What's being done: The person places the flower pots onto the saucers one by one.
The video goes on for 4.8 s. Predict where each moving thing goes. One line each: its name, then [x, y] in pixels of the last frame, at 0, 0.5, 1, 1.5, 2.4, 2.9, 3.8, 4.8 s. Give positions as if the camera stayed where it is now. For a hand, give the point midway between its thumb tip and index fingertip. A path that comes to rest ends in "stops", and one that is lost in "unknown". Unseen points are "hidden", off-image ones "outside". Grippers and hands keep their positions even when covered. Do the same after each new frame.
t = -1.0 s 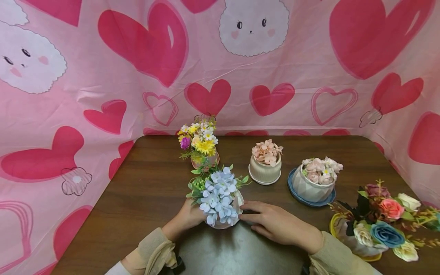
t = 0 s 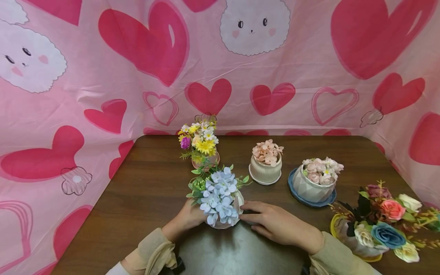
white pot of blue hydrangeas with saucer: [222, 201] [222, 201] [222, 201] [222, 201] [222, 201] [222, 201] [209, 202] [185, 197]

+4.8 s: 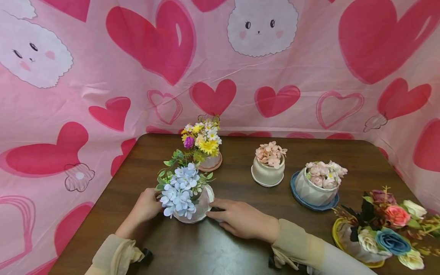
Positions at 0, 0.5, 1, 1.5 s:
white pot of blue hydrangeas with saucer: [187, 196] [181, 195] [175, 195] [174, 196]
left hand: [164, 201] [162, 198] [156, 197] [155, 197]
right hand: [211, 222] [206, 222] [200, 222] [201, 223]

